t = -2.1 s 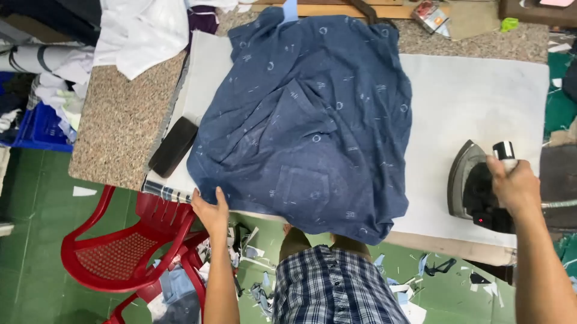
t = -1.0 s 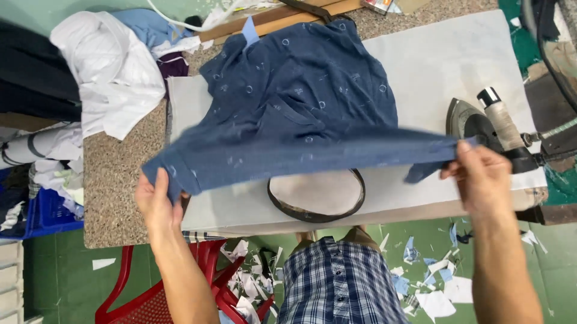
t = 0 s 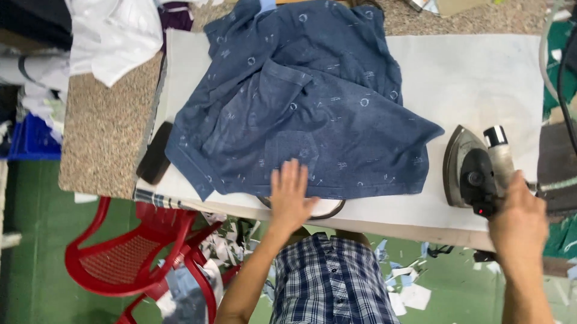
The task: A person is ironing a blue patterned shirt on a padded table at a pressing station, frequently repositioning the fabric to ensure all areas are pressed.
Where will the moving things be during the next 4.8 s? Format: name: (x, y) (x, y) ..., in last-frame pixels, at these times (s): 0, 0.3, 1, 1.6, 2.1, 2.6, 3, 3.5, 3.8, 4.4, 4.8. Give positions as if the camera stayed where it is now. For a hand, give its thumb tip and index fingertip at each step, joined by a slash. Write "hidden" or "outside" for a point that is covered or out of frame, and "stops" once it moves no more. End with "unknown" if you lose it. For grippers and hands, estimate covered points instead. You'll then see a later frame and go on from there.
blue patterned shirt: (298, 108) (298, 108) (298, 108) (298, 108) (298, 108) (309, 111) (332, 109) (432, 160) (410, 164) (362, 145) (376, 170)
steam iron: (478, 173) (474, 175) (249, 154) (342, 166) (524, 140) (500, 129) stops
oval white-topped pressing pad: (316, 206) (316, 206) (316, 206) (316, 206) (316, 206) (316, 206) (316, 206) (293, 173) (274, 126) (90, 129) (102, 133)
left hand: (322, 197)/(305, 166) (320, 240)/(326, 218) (211, 236)/(189, 224) (274, 214)/(244, 197) (335, 170)/(315, 146) (186, 161)/(184, 165) (315, 204)/(320, 199) (267, 173)/(263, 168) (234, 127)/(235, 124) (97, 146)/(102, 148) (332, 209)/(337, 203)
right hand: (513, 213)/(520, 173) (483, 157)/(490, 156) (246, 169)/(263, 151) (332, 163)/(353, 156) (516, 108)/(534, 124) unknown

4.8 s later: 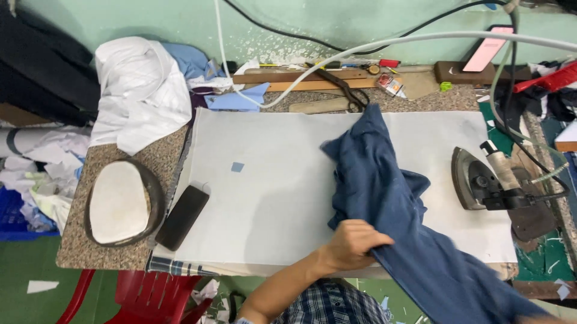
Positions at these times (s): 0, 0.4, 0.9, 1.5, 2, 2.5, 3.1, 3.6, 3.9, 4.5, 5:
blue patterned shirt: (397, 216) (419, 231) (351, 51) (350, 148) (346, 159) (344, 164) (347, 163) (341, 154) stops
steam iron: (485, 182) (485, 182) (485, 182) (485, 182) (485, 182) (485, 182) (485, 182) (485, 182) (484, 182) (424, 194) (287, 169)
left hand: (385, 248)/(389, 243) (209, 219)/(217, 199) (84, 161)/(83, 126) (209, 209)/(216, 200) (214, 258)/(225, 231) (269, 179)/(261, 167) (250, 220)/(235, 205) (249, 230)/(224, 220) (336, 233)/(324, 210) (301, 179)/(288, 164) (243, 170)/(237, 162)
right hand: (308, 242)/(302, 234) (477, 146)/(495, 135) outside/(548, 42) (452, 207)/(442, 190) (442, 234)/(451, 219) (360, 193)/(365, 174) (402, 222)/(407, 203) (490, 193)/(505, 179) (485, 173)/(491, 166) (429, 190)/(444, 179) (273, 174)/(288, 170)

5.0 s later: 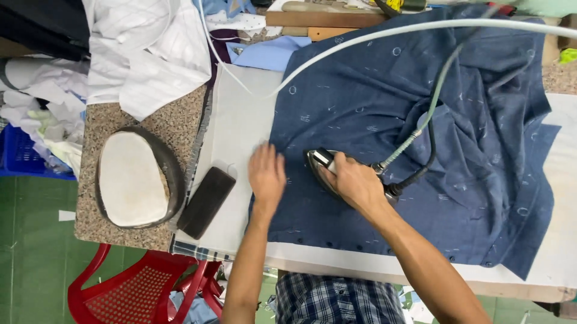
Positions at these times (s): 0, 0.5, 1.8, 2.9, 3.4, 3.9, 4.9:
steam iron: (347, 178) (379, 199) (340, 166) (304, 216) (245, 216) (240, 234) (255, 162)
dark wooden block: (206, 202) (206, 202) (261, 175) (324, 147) (324, 147) (324, 147) (293, 230)
left hand: (282, 155)/(275, 144) (269, 117)/(260, 112) (272, 191)/(264, 171) (278, 236)/(256, 222) (260, 247)/(234, 242) (347, 248)/(343, 238) (315, 237)/(304, 215)
right hand: (324, 174)/(342, 169) (369, 194)/(387, 183) (325, 153)/(344, 154) (286, 231)/(293, 210) (231, 231)/(241, 212) (224, 254)/(231, 234) (233, 169)/(242, 153)

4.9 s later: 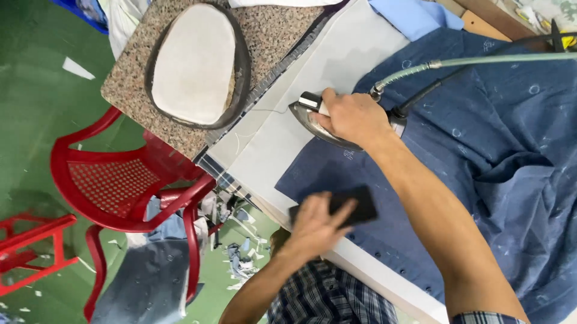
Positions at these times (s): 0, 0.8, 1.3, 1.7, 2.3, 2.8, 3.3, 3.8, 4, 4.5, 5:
steam iron: (341, 121) (464, 258) (459, 258) (403, 236) (345, 200) (476, 293) (466, 277) (378, 144) (369, 134) (463, 246) (483, 283)
dark wooden block: (338, 209) (324, 130) (324, 130) (324, 130) (324, 130) (324, 130) (324, 130) (306, 149) (311, 150) (386, 181) (407, 202)
left hand: (353, 226)/(356, 201) (368, 196)/(372, 176) (304, 212)/(293, 192) (301, 210)/(292, 187) (307, 214)/(282, 193) (315, 205)/(283, 193) (336, 173)/(323, 149) (314, 166)/(305, 145) (318, 170)/(309, 145) (371, 194)/(390, 177) (392, 214)/(411, 199)
right hand: (315, 116)/(332, 105) (460, 249)/(474, 245) (479, 284)/(483, 258) (393, 243)/(400, 220) (320, 204)/(337, 191) (458, 300)/(474, 293) (445, 284)/(458, 272) (357, 137)/(375, 135) (348, 131)/(365, 127) (463, 228)/(474, 238) (480, 270)/(488, 275)

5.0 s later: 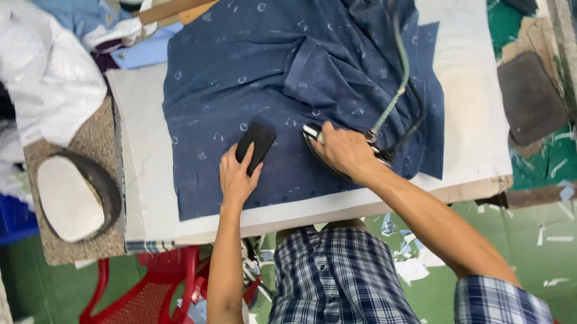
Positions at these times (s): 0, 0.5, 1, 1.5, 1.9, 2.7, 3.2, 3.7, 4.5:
steam iron: (341, 149) (367, 227) (329, 239) (289, 237) (351, 256) (482, 84) (459, 95) (459, 95) (483, 86)
dark wooden block: (253, 148) (262, 139) (228, 141) (224, 146) (226, 145) (284, 141) (154, 186) (138, 192) (400, 159)
left hand: (260, 163)/(253, 143) (266, 157)/(264, 136) (234, 158)/(230, 139) (231, 160)/(226, 141) (231, 158)/(221, 136) (291, 156)/(280, 132) (172, 187)/(151, 182) (156, 196)/(135, 189) (396, 180)/(394, 155)
right hand: (315, 145)/(331, 142) (355, 210)/(376, 222) (312, 233)/(331, 237) (271, 236)/(287, 237) (349, 241)/(363, 253) (484, 93)/(506, 70) (359, 156)/(368, 133) (350, 168)/(358, 147) (489, 61)/(498, 62)

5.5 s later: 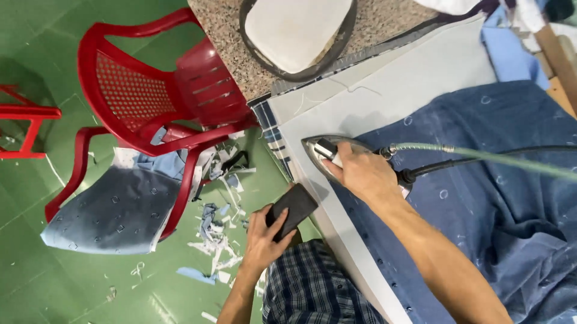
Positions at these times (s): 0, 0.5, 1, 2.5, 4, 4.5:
blue patterned shirt: (478, 202) (478, 202) (478, 202) (478, 202) (557, 251) (455, 219)
steam iron: (350, 164) (348, 158) (486, 251) hidden outside outside
oval white-topped pressing pad: (298, 31) (298, 31) (298, 31) (298, 31) outside outside
dark wooden block: (289, 212) (317, 208) (386, 166) (355, 133) (412, 238) (412, 238)
left hand: (294, 230)/(288, 210) (314, 224)/(318, 206) (358, 175)/(374, 157) (328, 131)/(331, 110) outside/(395, 296) (386, 233)/(384, 221)
right hand: (327, 168)/(344, 151) (323, 160)/(337, 148) (488, 253)/(513, 248) (407, 275)/(435, 272) outside outside

